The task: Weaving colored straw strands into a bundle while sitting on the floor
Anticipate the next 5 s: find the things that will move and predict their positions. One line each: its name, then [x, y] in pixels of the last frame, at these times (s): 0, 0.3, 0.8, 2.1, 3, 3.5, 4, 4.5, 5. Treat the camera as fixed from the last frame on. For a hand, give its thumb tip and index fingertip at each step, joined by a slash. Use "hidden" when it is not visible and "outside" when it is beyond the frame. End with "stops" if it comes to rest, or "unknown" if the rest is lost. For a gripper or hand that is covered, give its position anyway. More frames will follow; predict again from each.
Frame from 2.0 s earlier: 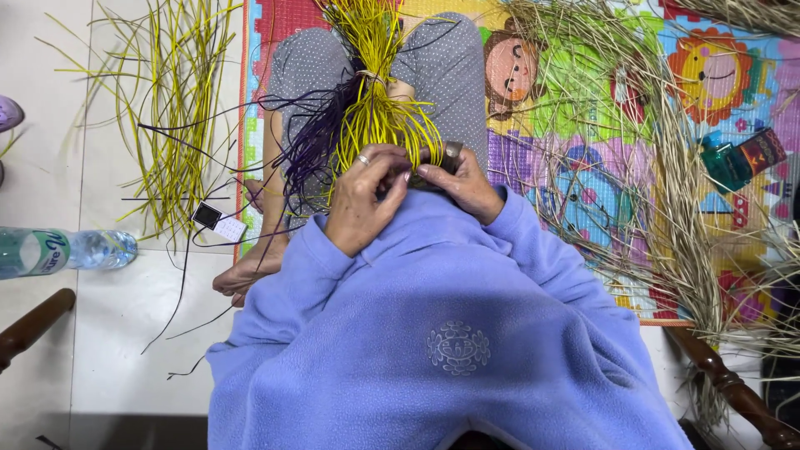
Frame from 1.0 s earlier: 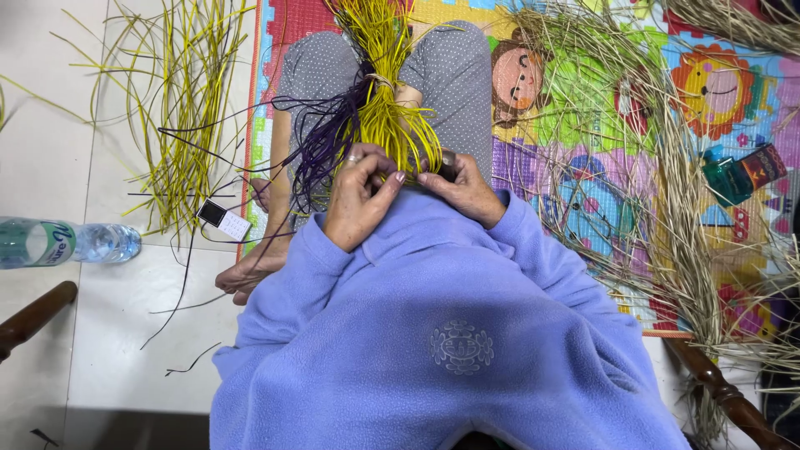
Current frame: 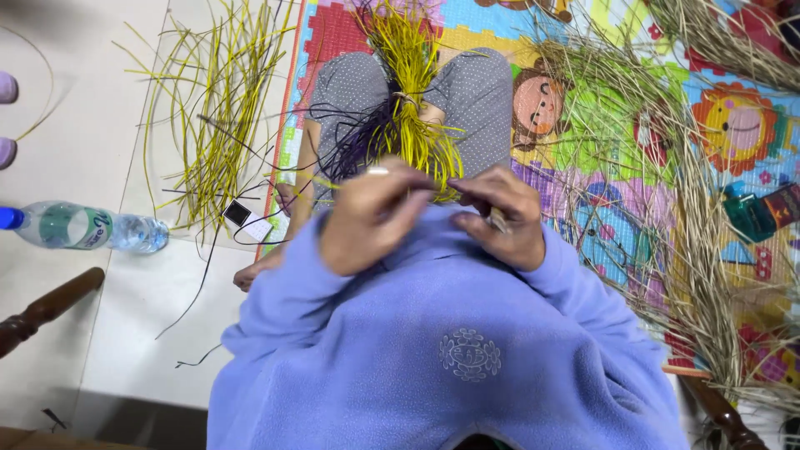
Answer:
small knife: [481, 204] [594, 224] hidden [595, 184] [446, 188] [463, 123] outside [520, 137] [428, 153]
single yellow straw strand: [328, 184] [503, 194] [539, 180] [481, 180] [436, 176] [459, 164] [509, 112] [436, 123] [514, 98]
left hand: [415, 193]/[424, 187] [445, 201]/[445, 191] [340, 175]/[345, 171] [427, 205]/[444, 199] [439, 193]/[446, 180] [461, 180]/[456, 199] [458, 185]/[450, 202] [447, 182]/[450, 185] [437, 195]/[444, 196]
right hand: [455, 213]/[457, 184] [539, 191]/[545, 197] [775, 166]/[773, 148] [547, 151]/[548, 154] [439, 184]/[444, 167] [452, 126]/[471, 129] outside/[578, 11] [501, 117]/[495, 136] [418, 147]/[438, 162]

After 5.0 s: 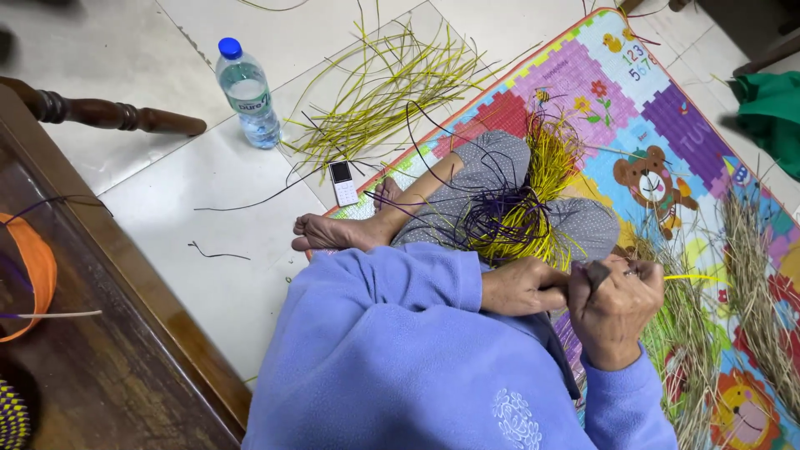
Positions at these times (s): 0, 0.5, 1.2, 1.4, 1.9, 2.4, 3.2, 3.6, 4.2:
small knife: [585, 266] [754, 231] [565, 398] [607, 322] [619, 301] [791, 231] [613, 275] outside [641, 263]
single yellow straw strand: [681, 278] [582, 286] [607, 235] [579, 368] [593, 391] [583, 394] [719, 288] [602, 346] [593, 305]
left hand: [558, 298]/[558, 303] [558, 297]/[541, 306] [574, 242]/[549, 253] [575, 253]/[545, 262] [580, 284]/[551, 288] [584, 285]/[560, 291] [589, 304]/[574, 317] [591, 298]/[565, 318] [591, 283]/[581, 301]
right hand: [582, 257]/[587, 277] [756, 217]/[733, 258] [545, 371]/[541, 326] [586, 303]/[590, 261] [616, 281]/[623, 285] outside/[768, 241] [620, 264]/[632, 286] outside [626, 269]/[605, 270]

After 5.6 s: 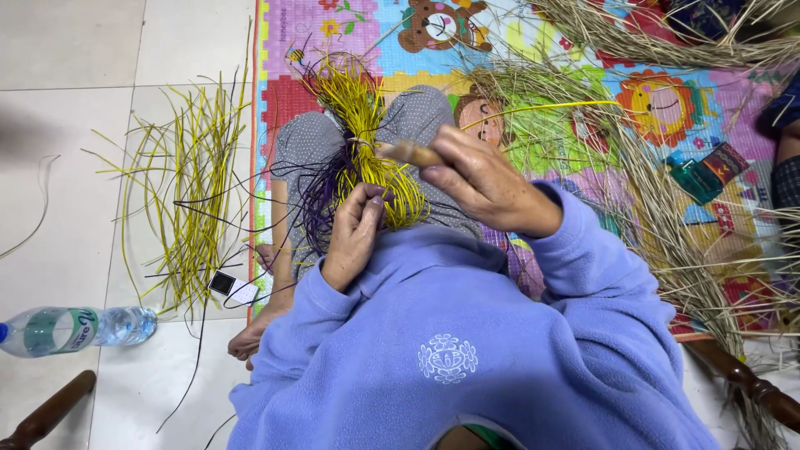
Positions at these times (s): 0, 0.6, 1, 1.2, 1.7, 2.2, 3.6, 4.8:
small knife: [412, 154] [394, 200] [389, 207] [393, 211] [398, 133] [488, 56] [418, 193] [421, 110]
single yellow straw strand: [538, 108] [421, 160] [396, 219] [397, 222] [503, 104] [422, 162] [310, 247] [387, 188]
left hand: [379, 199]/[392, 197] [396, 220]/[405, 212] [406, 225]/[411, 233] [409, 223]/[413, 234] [404, 216]/[403, 237] [350, 224]/[347, 233] [388, 202]/[390, 198] [369, 211]/[372, 219]
right hand: [435, 162]/[434, 174] [399, 212]/[418, 201] [400, 218]/[415, 204] [404, 218]/[419, 205] [394, 140]/[419, 141] [485, 71]/[496, 86] [427, 206]/[424, 206] [418, 121]/[433, 136]

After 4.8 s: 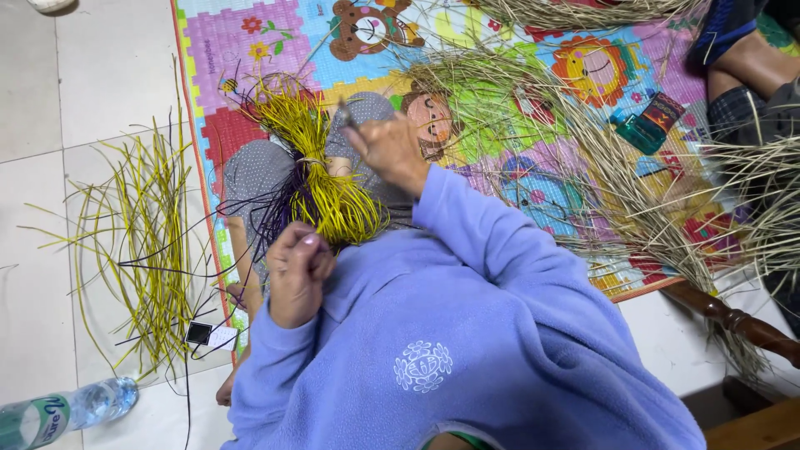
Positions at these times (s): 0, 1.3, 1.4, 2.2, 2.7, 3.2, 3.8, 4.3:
small knife: [348, 121] [385, 229] [380, 242] outside outside [341, 219] outside [363, 238]
single yellow straw strand: [328, 206] [348, 223] [355, 223] [389, 169] [392, 149] [352, 231] [386, 188] [413, 114]
left hand: [310, 235]/[316, 242] [340, 228]/[352, 234] [346, 231]/[359, 238] [354, 237]/[359, 249] [354, 242]/[363, 253] [364, 239]/[365, 246] [342, 247]/[351, 253] [339, 228]/[351, 240]
right hand: [346, 134]/[366, 145] [366, 239]/[341, 220] [358, 243]/[351, 222] outside/[456, 11] outside [335, 223]/[357, 210] [458, 2]/[477, 39] [351, 225]/[348, 212]

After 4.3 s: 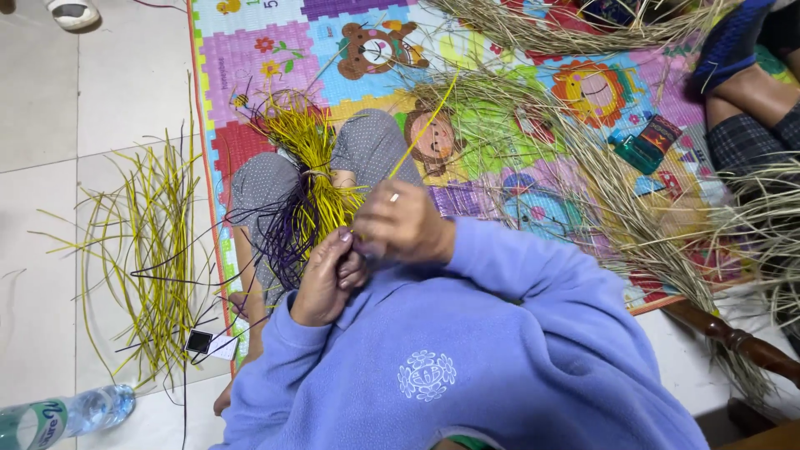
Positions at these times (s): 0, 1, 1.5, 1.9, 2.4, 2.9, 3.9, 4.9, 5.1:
small knife: [369, 247] [450, 160] [479, 129] [441, 172] [479, 171] [470, 207] [479, 173] [456, 192] [480, 143]
single yellow straw strand: [422, 131] [344, 148] hidden hidden hidden hidden hidden hidden hidden
left hand: [345, 237]/[357, 249] [162, 265]/[151, 273] [131, 327]/[129, 329] [79, 269]/[87, 258] [402, 296]/[406, 298] [437, 319]/[460, 306] [363, 213]/[379, 210] [371, 229]/[388, 224] [369, 233]/[386, 225]

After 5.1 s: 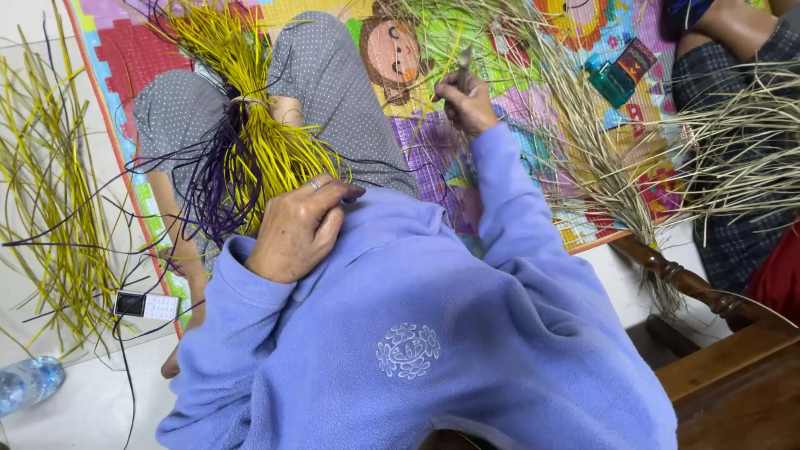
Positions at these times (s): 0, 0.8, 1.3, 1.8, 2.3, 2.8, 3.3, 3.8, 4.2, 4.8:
small knife: [462, 69] [477, 64] [508, 64] [366, 175] [313, 198] [317, 206] [356, 165] [310, 187] [309, 184] [324, 163]
single yellow straw strand: [450, 53] [412, 124] [417, 152] [282, 193] hidden hidden hidden hidden hidden hidden
left hand: [334, 209]/[356, 197] [357, 206]/[362, 199] [335, 238]/[344, 233] [208, 211]/[223, 199] [181, 215]/[193, 203] [194, 226]/[204, 226] [223, 236]/[220, 244] [266, 219]/[262, 204] [287, 215]/[276, 203] [218, 191]/[215, 190]
right hand: [439, 90]/[444, 86] [439, 89]/[443, 81] [475, 92]/[482, 83] [348, 187]/[347, 180] [306, 214]/[302, 210] [314, 221]/[306, 216] [335, 179]/[339, 173] [294, 231]/[287, 205] [291, 218]/[288, 208] [305, 191]/[310, 188]

